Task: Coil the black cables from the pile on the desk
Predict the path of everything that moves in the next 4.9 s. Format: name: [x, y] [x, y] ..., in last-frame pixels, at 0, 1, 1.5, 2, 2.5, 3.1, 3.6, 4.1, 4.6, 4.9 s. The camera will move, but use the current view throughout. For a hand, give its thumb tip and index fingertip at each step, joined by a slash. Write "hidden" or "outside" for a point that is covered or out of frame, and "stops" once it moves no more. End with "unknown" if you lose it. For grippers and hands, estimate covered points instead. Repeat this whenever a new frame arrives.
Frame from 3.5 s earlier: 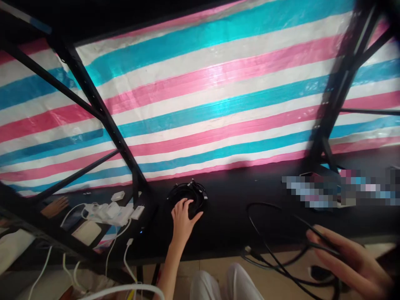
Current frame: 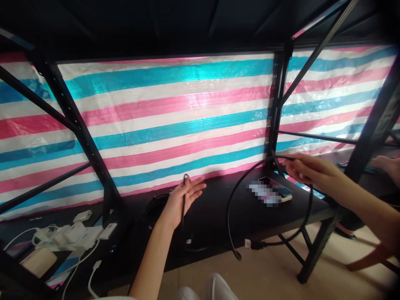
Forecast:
black cable with silver plugs: [262, 208] [202, 178] [197, 219] [198, 210] [190, 207] [191, 187] [195, 194] [204, 199] [206, 204] [213, 210]
left hand: [190, 181]/[193, 178] [195, 194]/[191, 178] [191, 197]/[191, 184] [204, 196]/[198, 189] [185, 179]/[186, 185] [196, 198]/[196, 190] [196, 214]/[194, 221] [193, 196]/[193, 193] [199, 202]/[196, 200] [192, 205]/[196, 209]
right hand: [292, 160]/[285, 161] [211, 134]/[206, 130] [209, 192]/[194, 178] [199, 178]/[198, 171] [194, 179]/[189, 187] [201, 163]/[192, 160] [193, 191]/[192, 153] [209, 188]/[214, 189] [209, 190]/[219, 191] [215, 180]/[210, 190]

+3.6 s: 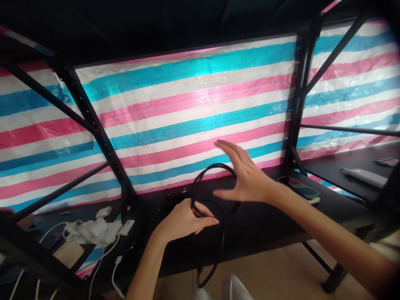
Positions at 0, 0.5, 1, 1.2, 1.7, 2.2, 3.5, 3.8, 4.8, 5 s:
black cable with silver plugs: [214, 196] [225, 202] [226, 206] [233, 212] [226, 204] [232, 230] [223, 232] [228, 236] [230, 234] [226, 227]
left hand: [218, 218]/[215, 225] [214, 198]/[213, 195] [217, 203]/[213, 201] [210, 206]/[214, 210] [220, 209]/[207, 200] [217, 224]/[221, 227] [209, 213]/[210, 218] [233, 219]/[231, 216] [221, 211]/[223, 212] [225, 202]/[219, 195]
right hand: [215, 194]/[211, 151] [230, 189]/[236, 191] [228, 191]/[240, 192] [235, 180]/[228, 190] [237, 177]/[242, 193] [230, 212]/[221, 194] [240, 219]/[231, 209] [228, 235]/[226, 232] [224, 219]/[226, 212] [222, 209]/[227, 212]

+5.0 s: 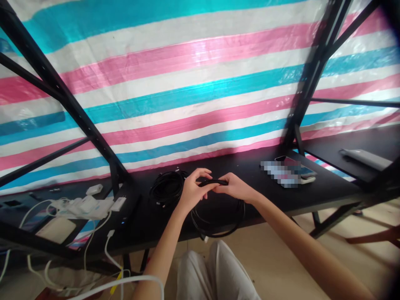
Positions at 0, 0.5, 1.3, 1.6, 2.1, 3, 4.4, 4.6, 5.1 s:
black cable with silver plugs: [217, 208] [210, 188] [214, 177] [208, 186] [208, 190] [209, 201] [207, 200] [213, 200] [214, 206]
left hand: [217, 182]/[212, 175] [201, 175]/[200, 182] [198, 180]/[187, 181] [201, 183]/[199, 187] [206, 193]/[197, 185] [213, 200]/[210, 203] [181, 189]/[190, 197] [191, 193]/[198, 192] [195, 195]/[201, 190]
right hand: [214, 190]/[219, 193] [216, 177]/[224, 179] [223, 171]/[233, 179] [215, 185]/[227, 192] [216, 191]/[223, 193] [211, 205]/[209, 196] [208, 192]/[219, 202] [212, 186]/[223, 197] [211, 194]/[210, 203]

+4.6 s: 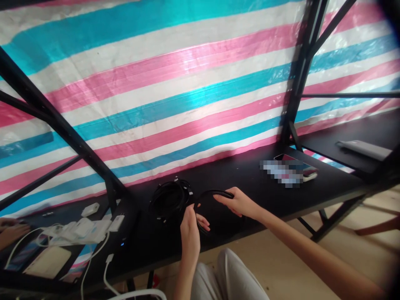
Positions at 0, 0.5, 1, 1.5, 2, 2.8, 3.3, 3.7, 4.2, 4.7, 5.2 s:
black cable with silver plugs: [217, 212] [217, 219] [216, 208] [216, 196] [214, 185] [211, 178] [211, 177] [211, 179] [214, 184] [216, 178] [214, 174]
left hand: [192, 207]/[200, 205] [196, 209]/[202, 202] [196, 195]/[202, 209] [205, 206]/[204, 196] [214, 197]/[221, 194] [202, 180]/[197, 178] [203, 178]/[198, 178] [204, 179]/[197, 178] [205, 188]/[202, 185] [204, 182]/[200, 178] [201, 164]/[207, 172]
right hand: [214, 198]/[227, 207] [214, 208]/[214, 217] [216, 191]/[216, 197] [224, 182]/[224, 186] [238, 181]/[237, 176] [221, 173]/[225, 168] [218, 173]/[221, 166] [220, 173]/[223, 168] [220, 176]/[223, 170] [221, 166]/[223, 165] [216, 169]/[216, 167]

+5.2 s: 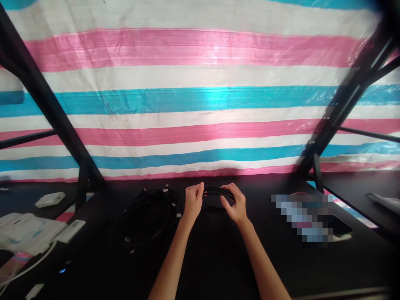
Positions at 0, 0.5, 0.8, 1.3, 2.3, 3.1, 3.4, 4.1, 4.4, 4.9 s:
black cable with silver plugs: [216, 198] [216, 201] [217, 202] [215, 206] [209, 198] [204, 191] stops
black cable with silver plugs: hidden hidden hidden hidden hidden [147, 220] [135, 216] [96, 214] [149, 221] [128, 208]
left hand: [202, 183]/[206, 194] [207, 189]/[208, 190] [209, 195]/[215, 184] [201, 197]/[207, 199] [216, 215]/[220, 210] [163, 229]/[163, 225] [124, 210]/[133, 211] [65, 206]/[85, 224] [162, 220]/[161, 233] [79, 192]/[99, 211]
right hand: [221, 195]/[220, 191] [223, 190]/[224, 200] [227, 185]/[226, 197] [216, 199]/[223, 200] [223, 192]/[227, 188] [225, 197]/[225, 193] [227, 198]/[225, 194] [183, 224]/[183, 204] [185, 220]/[184, 203] [187, 216]/[186, 203]

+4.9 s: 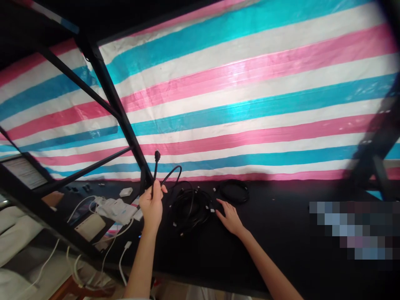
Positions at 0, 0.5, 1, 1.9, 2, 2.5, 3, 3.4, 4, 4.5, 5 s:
black cable with silver plugs: [181, 193] [191, 221] [189, 224] [130, 181] [130, 182] [234, 241] [245, 278] [277, 261] outside [260, 258] [249, 266]
left hand: [159, 181]/[166, 194] [171, 219]/[165, 217] [165, 223]/[167, 227] [173, 226]/[168, 224] [173, 231]/[171, 230] [144, 252]/[155, 240] [192, 248]/[197, 239] [211, 241]/[211, 237] [245, 232]/[257, 247] [216, 245]/[209, 233] [198, 233]/[200, 235]
right hand: [218, 210]/[217, 200] [219, 207]/[215, 210] [208, 226]/[214, 207] [154, 144]/[157, 127] [158, 141]/[160, 122] [237, 208]/[227, 197] [251, 230]/[234, 221] [288, 227]/[269, 214] [348, 209]/[308, 197] outside outside

